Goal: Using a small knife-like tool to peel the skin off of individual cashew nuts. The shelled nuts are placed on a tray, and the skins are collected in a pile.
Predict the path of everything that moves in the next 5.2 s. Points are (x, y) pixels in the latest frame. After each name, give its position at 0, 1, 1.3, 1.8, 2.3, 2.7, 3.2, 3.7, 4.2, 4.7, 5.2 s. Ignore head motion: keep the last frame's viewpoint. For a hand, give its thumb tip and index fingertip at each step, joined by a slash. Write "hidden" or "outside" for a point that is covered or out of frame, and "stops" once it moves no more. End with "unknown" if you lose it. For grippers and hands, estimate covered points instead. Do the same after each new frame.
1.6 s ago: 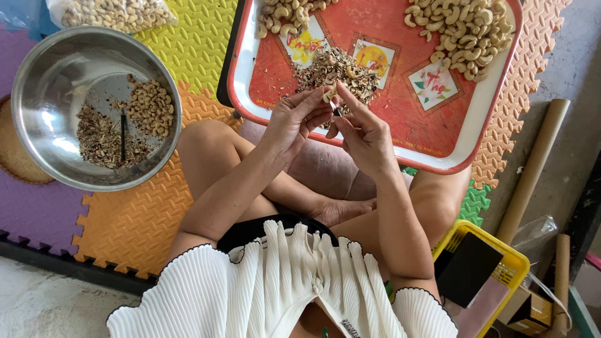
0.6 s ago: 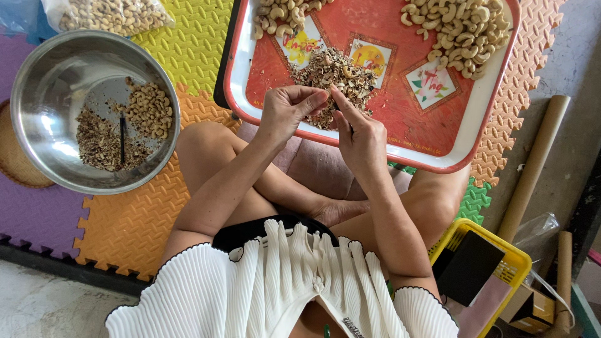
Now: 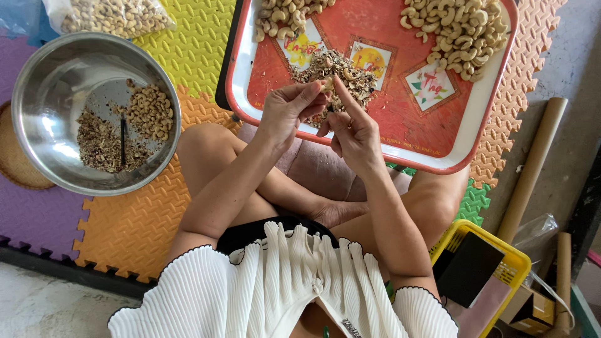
small black-handled peeling knife: hidden (332, 107) (335, 105) (334, 104) (343, 103) (336, 108) (343, 105) (358, 113) (374, 121) (378, 125) (342, 117)
cashew nut: hidden hidden hidden hidden hidden hidden hidden hidden hidden (319, 106) (328, 96)
left hand: (319, 85)/(322, 84) (323, 88)/(323, 82) (321, 91)/(321, 85) (322, 90)/(321, 85) (320, 89)/(321, 87) (323, 93)/(323, 86) (329, 97)/(329, 89) (316, 91)/(319, 83) (302, 23)/(301, 19) (317, 111)/(321, 99) (329, 105)/(324, 89)
right hand: (331, 116)/(338, 81) (330, 114)/(336, 81) (334, 112)/(336, 84) (333, 110)/(334, 83) (345, 108)/(343, 83) (336, 115)/(338, 83) (339, 112)/(337, 88) (354, 107)/(357, 78) (370, 102)/(377, 73) (371, 107)/(376, 77) (341, 124)/(344, 89)

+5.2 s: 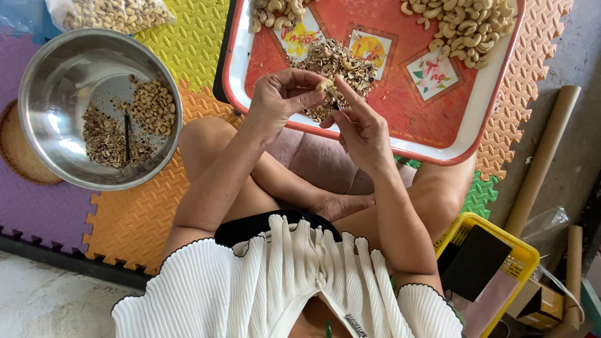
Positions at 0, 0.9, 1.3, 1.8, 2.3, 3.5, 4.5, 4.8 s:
small black-handled peeling knife: (338, 107) (332, 106) hidden hidden hidden hidden (378, 77) (427, 92)
right hand: (338, 114)/(340, 78) (331, 114)/(329, 82) (345, 107)/(342, 76) (352, 115)/(352, 86) (352, 117)/(358, 81) (356, 45)/(346, 42) (357, 82)/(361, 85) (408, 68)/(414, 73)

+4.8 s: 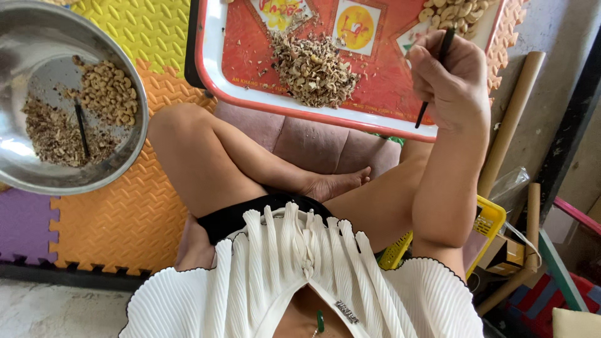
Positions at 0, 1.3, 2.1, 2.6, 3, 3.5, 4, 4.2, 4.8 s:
small black-handled peeling knife: (435, 75) hidden (349, 62) (405, 132) (353, 121) (347, 129) (348, 127) (348, 120) (348, 121)
left hand: (197, 203)/(207, 206) (153, 110)/(119, 85) outside outside (306, 87)/(308, 65) (309, 91)/(313, 78) (312, 90)/(316, 81) (315, 88)/(319, 80) (316, 81)/(318, 76)
right hand: (415, 50)/(421, 55) outside (347, 70)/(331, 57) (408, 134)/(397, 116) (352, 123)/(346, 97) (333, 124)/(330, 95) (332, 119)/(324, 99) (337, 114)/(332, 88) (341, 101)/(326, 80)

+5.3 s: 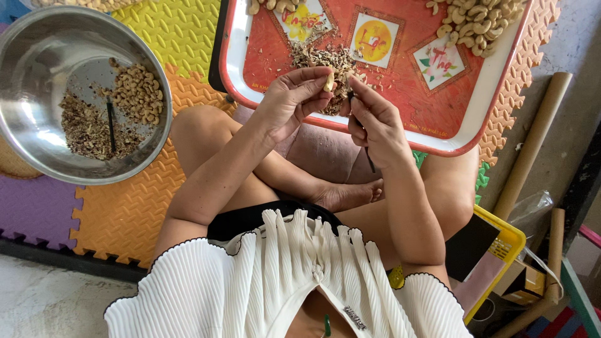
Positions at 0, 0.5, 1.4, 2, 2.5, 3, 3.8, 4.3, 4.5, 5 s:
small black-handled peeling knife: (360, 127) (358, 95) (433, 116) (472, 115) (473, 123) (429, 104) (333, 115) (323, 116) (320, 118) (319, 107)
cashew nut: (330, 82) (319, 74) outside hidden hidden hidden hidden hidden hidden hidden
left hand: (324, 79)/(329, 72) (315, 82)/(324, 65) outside (443, 18)/(440, 19) outside outside (314, 100)/(318, 80) (312, 108)/(310, 88) (310, 110)/(306, 85) (310, 102)/(304, 80)
right hand: (355, 102)/(350, 78) (361, 98)/(357, 73) (427, 115)/(432, 87) (464, 114)/(476, 89) (465, 121)/(476, 95) (428, 109)/(431, 84) (334, 118)/(327, 91) (325, 120)/(323, 88) (320, 122)/(317, 90) (320, 114)/(313, 82)

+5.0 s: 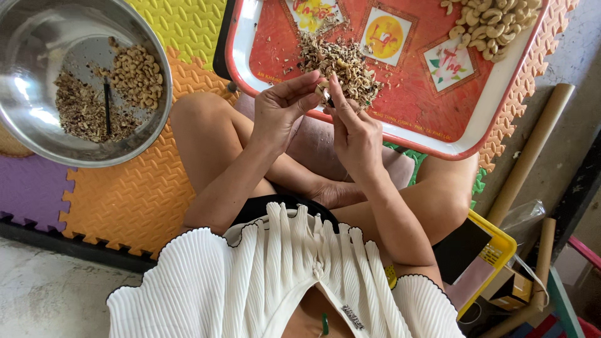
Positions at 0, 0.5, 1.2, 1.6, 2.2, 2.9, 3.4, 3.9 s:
small black-handled peeling knife: (332, 101) (331, 102) (331, 102) (339, 104) (351, 107) (347, 95) (346, 100) (348, 110)
cashew nut: (322, 88) (319, 79) (320, 79) (328, 72) (334, 66) (333, 63) stops
left hand: (320, 96)/(315, 73) (320, 86)/(314, 68) (313, 83)/(313, 70) (318, 78)/(317, 66) (326, 73)/(324, 62) (325, 69)/(325, 63) stops
right hand: (330, 109)/(328, 75) (339, 105)/(322, 79) (328, 108)/(332, 72) (338, 101)/(333, 71) (338, 97)/(346, 69) (340, 92)/(338, 63) (337, 96)/(343, 61) (338, 94)/(336, 66)

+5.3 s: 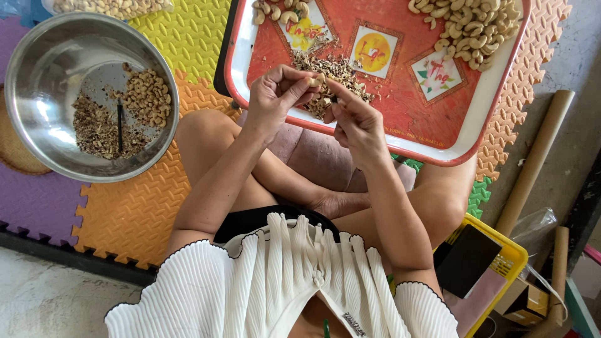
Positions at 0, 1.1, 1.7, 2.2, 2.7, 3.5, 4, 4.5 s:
small black-handled peeling knife: (336, 101) hidden (365, 107) (366, 109) (380, 111) (334, 115) (327, 117) (345, 126)
cashew nut: (317, 81) (317, 85) (334, 77) hidden hidden hidden hidden hidden
left hand: (312, 78)/(312, 74) (315, 83)/(311, 81) (326, 85)/(326, 67) outside outside (312, 98)/(314, 84) (314, 107)/(313, 99) (313, 90)/(311, 81)
right hand: (336, 105)/(331, 81) (335, 104)/(322, 80) (352, 107)/(355, 93) (357, 110)/(363, 103) (372, 113)/(375, 100) (333, 121)/(330, 91) (331, 122)/(325, 98) (343, 106)/(342, 78)

